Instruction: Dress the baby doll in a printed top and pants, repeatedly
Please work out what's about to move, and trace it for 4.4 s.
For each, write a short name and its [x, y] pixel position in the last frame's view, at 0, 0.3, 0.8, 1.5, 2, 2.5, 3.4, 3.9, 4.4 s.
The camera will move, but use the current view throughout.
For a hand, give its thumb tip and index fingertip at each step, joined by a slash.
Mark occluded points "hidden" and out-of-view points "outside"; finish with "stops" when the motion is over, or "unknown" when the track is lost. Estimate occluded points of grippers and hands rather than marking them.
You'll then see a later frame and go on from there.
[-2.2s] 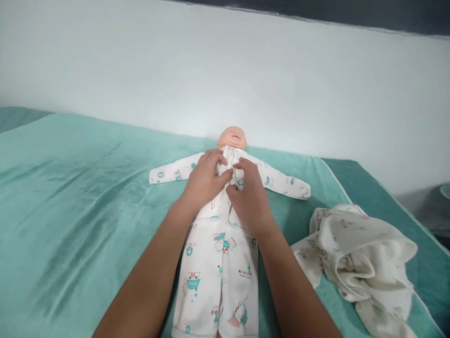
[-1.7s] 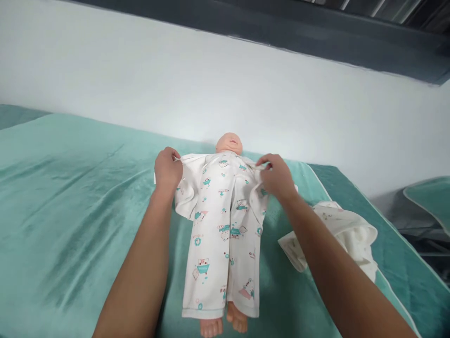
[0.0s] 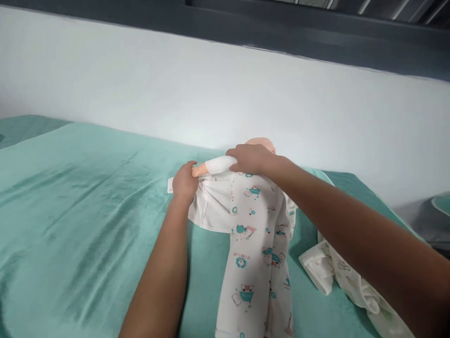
baby doll: [257, 199] [248, 204] [242, 199] [236, 196] [220, 196] [224, 199] [230, 194] stops
white top with teal print: [214, 202] [208, 203] [206, 202] [274, 208] [260, 205] [262, 207] [273, 209] stops
white pants with teal print: [259, 249] [259, 249] [259, 249] [259, 249] [259, 249] [259, 249] [243, 244] [236, 257] [232, 270]
left hand: [195, 175]/[197, 164] [201, 175]/[205, 167] [193, 180]/[198, 165] [271, 189]/[271, 187] [250, 170]/[252, 166] [252, 173]/[255, 169] [240, 174]/[233, 170] [231, 182]/[215, 196] [212, 221]/[204, 212]
right hand: [234, 167]/[232, 165] [217, 173]/[215, 170] [274, 182]/[270, 171] [285, 182]/[279, 180] [288, 183]/[281, 176] [295, 179]/[299, 173] [240, 188]/[244, 171] [247, 192]/[263, 201] [255, 219]/[263, 225]

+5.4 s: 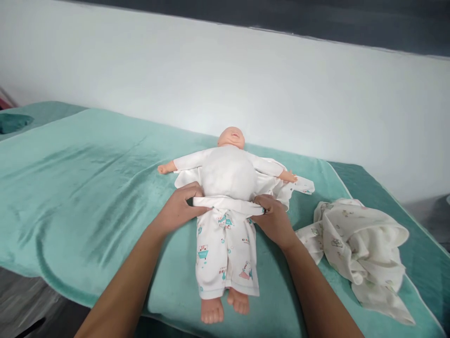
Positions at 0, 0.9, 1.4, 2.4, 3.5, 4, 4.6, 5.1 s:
baby doll: [229, 173] [229, 173] [229, 173] [229, 173] [229, 173] [221, 164] [128, 134] [115, 137]
white pants with teal print: [226, 242] [227, 235] [227, 233] [237, 305] [168, 230] [165, 226] [165, 226] [167, 236]
left hand: [210, 204]/[197, 206] [215, 217]/[199, 224] [220, 304]/[209, 219] outside/[231, 291] [169, 199]/[183, 178] [221, 166]/[225, 169] [119, 136]/[122, 142] [172, 193]/[182, 193]
right hand: [251, 210]/[259, 213] [241, 218]/[258, 222] [240, 293]/[245, 219] outside/[254, 332] [190, 174]/[193, 162] unknown

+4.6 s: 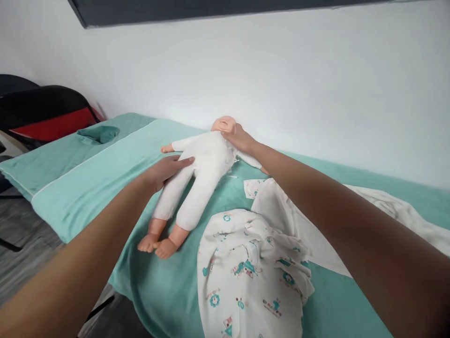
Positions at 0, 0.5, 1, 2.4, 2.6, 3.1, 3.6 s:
baby doll: [207, 158] [211, 170] stops
white top with teal print: [309, 225] [309, 225] [309, 225] [309, 225] [309, 225] [341, 228] [336, 222]
white pants with teal print: [252, 268] [251, 294] hidden hidden hidden outside [299, 260]
left hand: [198, 158]/[194, 161] [258, 237]/[270, 238] unknown
right hand: [218, 131]/[221, 122] [288, 224]/[287, 218] unknown

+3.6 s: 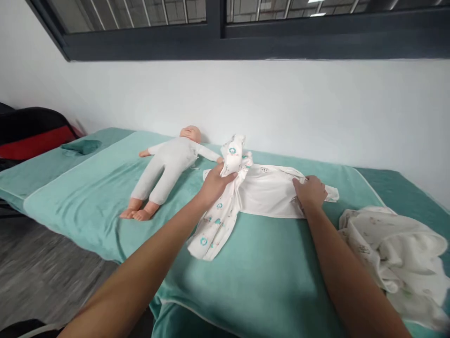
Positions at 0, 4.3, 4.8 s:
cream wrap top with faint print: [383, 249] [346, 240] [315, 244]
cream pants with faint print: [411, 258] [392, 259] hidden
left hand: [238, 173]/[238, 166] [295, 235]/[290, 212] unknown
right hand: [296, 180]/[304, 179] [313, 246]/[306, 245] unknown

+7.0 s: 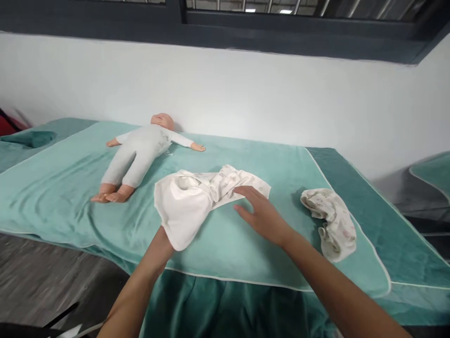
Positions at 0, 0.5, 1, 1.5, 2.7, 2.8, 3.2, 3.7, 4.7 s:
cream wrap top with faint print: [200, 197] [209, 198] [229, 190] [224, 171] [233, 207] [234, 208] [235, 187] [235, 183] [234, 176]
left hand: [185, 226]/[185, 215] [164, 198]/[165, 190] [208, 150]/[216, 147] [167, 121]/[176, 108] [222, 186]/[218, 180] [218, 182]/[212, 175] [222, 167]/[215, 159] [223, 162]/[216, 156] [224, 158]/[218, 152]
right hand: [238, 203]/[233, 190] [204, 185]/[203, 183] [246, 150]/[241, 152] [287, 134]/[270, 127] [239, 190]/[246, 180] [241, 185]/[251, 176] [245, 169]/[253, 159] [244, 164]/[250, 159] [244, 159]/[249, 154]

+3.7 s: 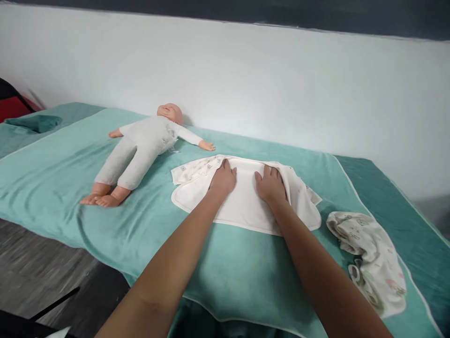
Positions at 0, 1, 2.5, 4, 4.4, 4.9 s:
cream wrap top with faint print: [245, 192] [245, 183] stops
left hand: [234, 167]/[225, 158] [234, 161]/[228, 153] [236, 166]/[226, 157] [237, 186]/[231, 173] [236, 188]/[233, 178] [236, 203]/[229, 211]
right hand: [258, 172]/[265, 165] [258, 165]/[265, 159] [258, 168]/[264, 161] [250, 189]/[257, 177] [249, 196]/[255, 183] [246, 209]/[249, 193]

